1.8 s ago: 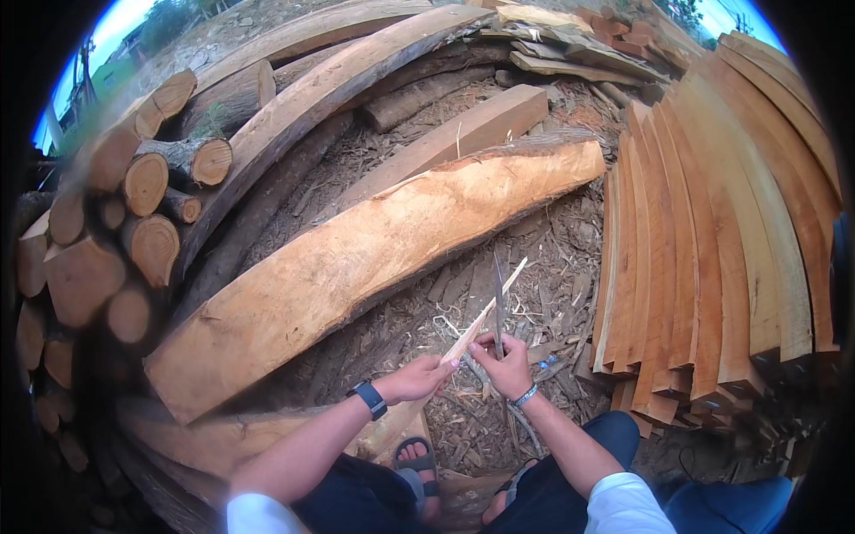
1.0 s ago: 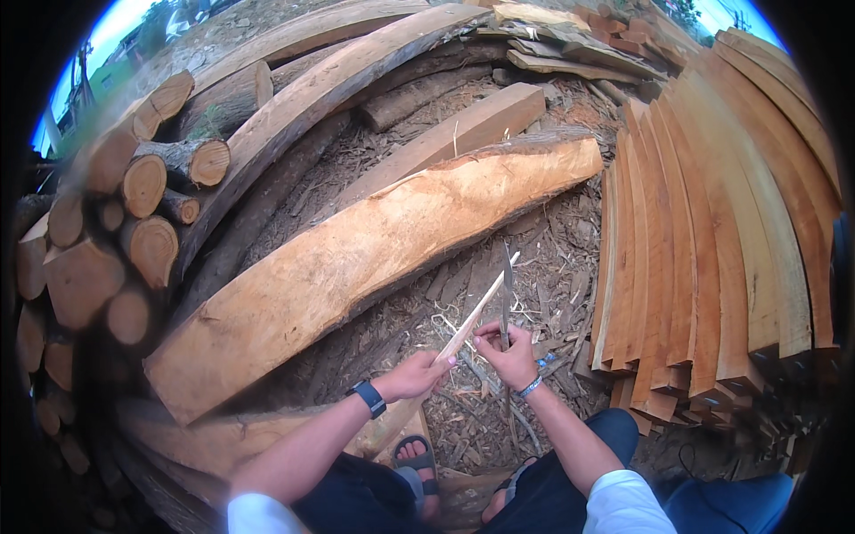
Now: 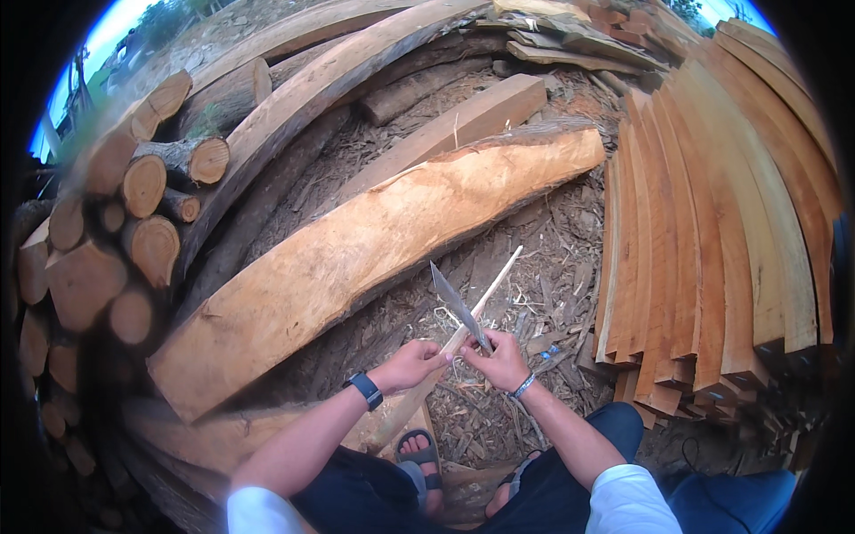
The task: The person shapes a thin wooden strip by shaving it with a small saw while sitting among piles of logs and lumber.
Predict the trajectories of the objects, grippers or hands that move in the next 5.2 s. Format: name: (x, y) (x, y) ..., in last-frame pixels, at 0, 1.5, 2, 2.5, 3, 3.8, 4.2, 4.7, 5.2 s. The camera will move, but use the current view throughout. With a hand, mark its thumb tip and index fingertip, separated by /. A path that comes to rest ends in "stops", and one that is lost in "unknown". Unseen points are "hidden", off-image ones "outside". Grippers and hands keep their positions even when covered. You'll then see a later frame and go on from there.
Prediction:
thin tapered wooden strip: (448, 352) (448, 363) (448, 362) (413, 351) (362, 319) (362, 327) stops
small hand saw with long wooden handle: (485, 346) (500, 343) (501, 340) (514, 323) (493, 323) (512, 301) (495, 304) (494, 318) (509, 311)
left hand: (452, 354)/(445, 369) (451, 351)/(454, 381) (432, 400)/(418, 402) (421, 354)/(400, 372) (373, 317)/(351, 336) (385, 324)/(357, 339) (375, 321)/(350, 336) (381, 325)/(354, 337) (383, 326)/(356, 340)
right hand: (463, 349)/(469, 348) (468, 347)/(466, 330) (470, 338)/(477, 337) (488, 318)/(499, 318) (485, 328)/(500, 317) (496, 311)/(508, 307) (488, 303)/(499, 295) (487, 315)/(503, 310) (498, 313)/(515, 313)

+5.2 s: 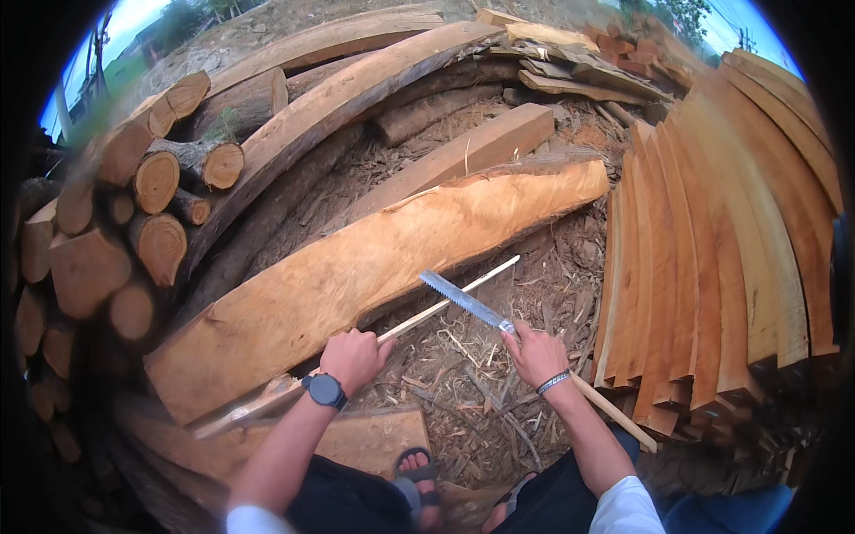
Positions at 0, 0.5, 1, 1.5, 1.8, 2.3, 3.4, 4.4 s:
small hand saw with long wooden handle: (516, 332) (525, 325) (520, 333) (512, 347) (508, 351) (518, 336) stops

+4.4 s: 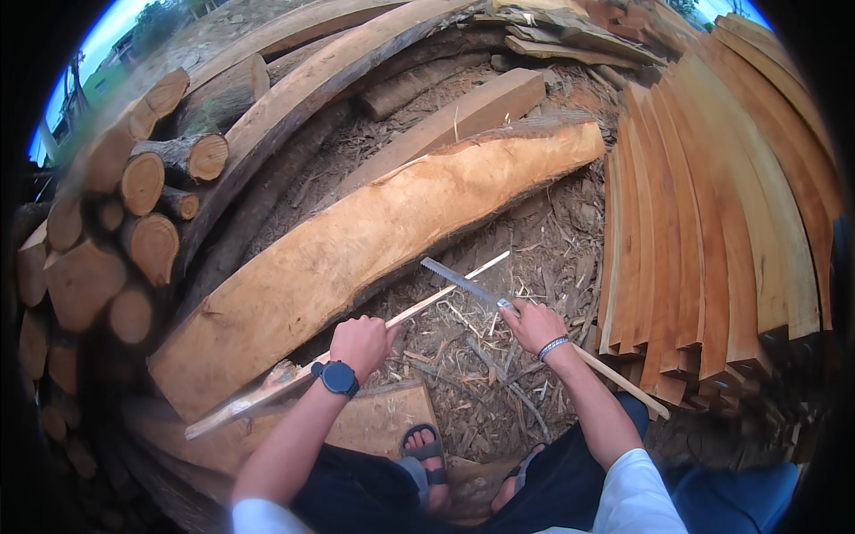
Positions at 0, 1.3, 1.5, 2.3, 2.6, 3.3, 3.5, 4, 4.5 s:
small hand saw with long wooden handle: (514, 310) (501, 329) (514, 313) (515, 310) (516, 311) (501, 330) (508, 323) (519, 320) (509, 321)
right hand: (504, 310)/(517, 313) (496, 323)/(509, 327) (503, 312)/(515, 317) (504, 310)/(517, 316) (501, 314)/(515, 320) (491, 325)/(504, 332) (496, 319)/(510, 326) (507, 316)/(521, 326) (499, 317)/(512, 330)

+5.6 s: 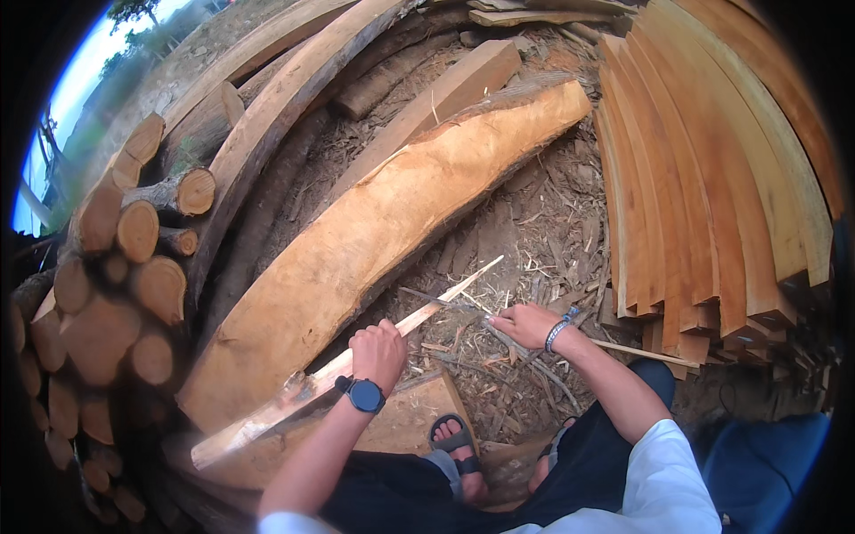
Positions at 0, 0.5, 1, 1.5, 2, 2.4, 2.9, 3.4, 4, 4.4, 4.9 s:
thin tapered wooden strip: (358, 355) (362, 354) (366, 347) (372, 349) (374, 348) (370, 348) (372, 352) (362, 349) (356, 354) stops
small hand saw with long wooden handle: (504, 319) (530, 290) (523, 288) (509, 311) (531, 283) (511, 312) (531, 287) (520, 298) (517, 300) (523, 301) (524, 294)
right hand: (492, 321)/(510, 326) (518, 288)/(534, 297) (513, 289)/(527, 294) (501, 305)/(516, 308) (518, 283)/(534, 290) (497, 311)/(510, 313) (517, 286)/(534, 294) (510, 299)/(525, 305) (505, 299)/(521, 304) (510, 300)/(526, 308) (513, 293)/(529, 299)

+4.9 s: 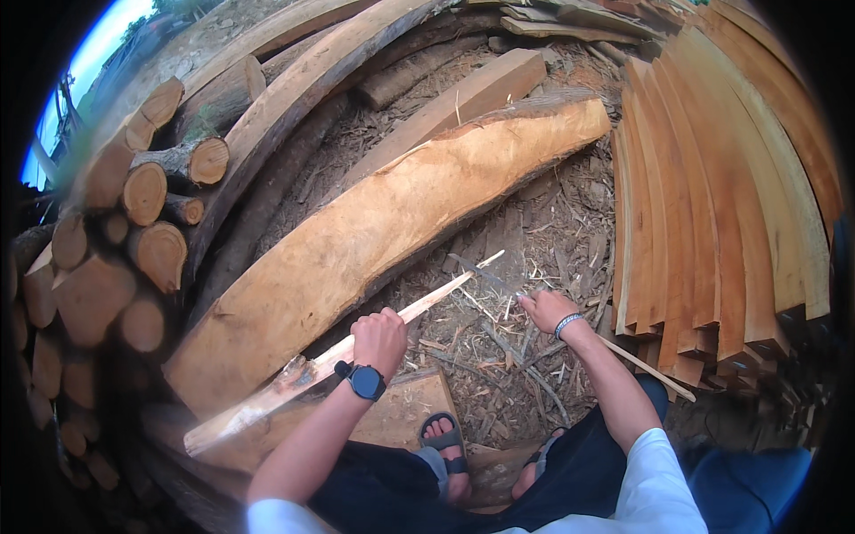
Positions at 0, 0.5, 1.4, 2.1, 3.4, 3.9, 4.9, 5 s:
small hand saw with long wooden handle: (529, 302) (503, 332) (516, 321) (534, 296) (539, 290) (520, 308) (512, 321) (523, 310)
left hand: (396, 324)/(385, 330) (391, 326)/(383, 330) (379, 318)/(375, 323) (397, 321)/(386, 322) (403, 322)/(388, 323) (388, 321)/(383, 325) stops
right hand: (519, 300)/(533, 307) (497, 324)/(510, 328) (512, 310)/(526, 320) (524, 292)/(538, 309) (530, 287)/(543, 306) (515, 301)/(530, 316) (506, 314)/(521, 326) (514, 306)/(529, 319)

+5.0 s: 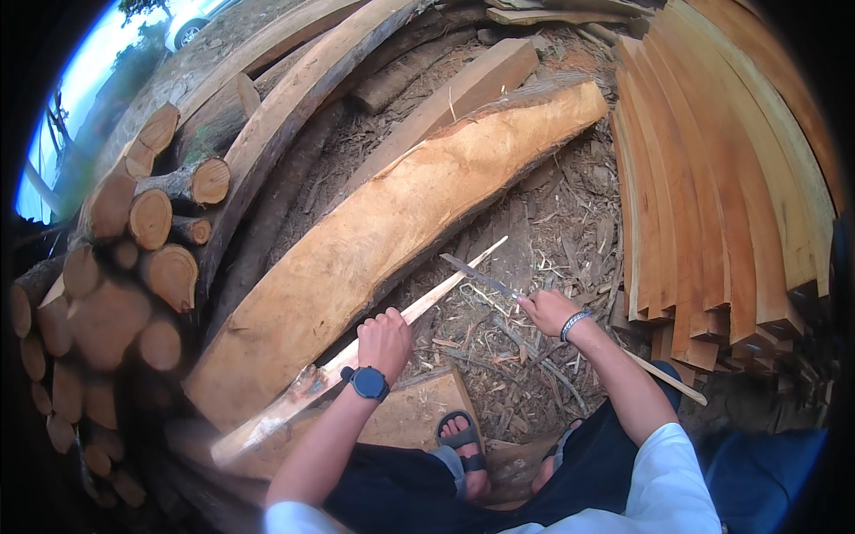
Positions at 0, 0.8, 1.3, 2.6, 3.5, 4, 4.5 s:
thin tapered wooden strip: (365, 343) (358, 346) (378, 347) (388, 340) (388, 329) (389, 325) (395, 322)
small hand saw with long wooden handle: (529, 302) (526, 307) (526, 310) (532, 292) (519, 306) (512, 314) (521, 302)
left hand: (399, 324)/(391, 329) (396, 326)/(387, 329) (409, 334)/(390, 334) (401, 342)/(389, 340) (397, 334)/(380, 332) (399, 331)/(378, 331) (403, 330)/(386, 332)
right hand: (520, 298)/(537, 311) (513, 305)/(531, 317) (509, 309)/(527, 320) (516, 295)/(533, 307) (506, 312)/(526, 304) (505, 321)/(522, 313) (510, 310)/(528, 307)

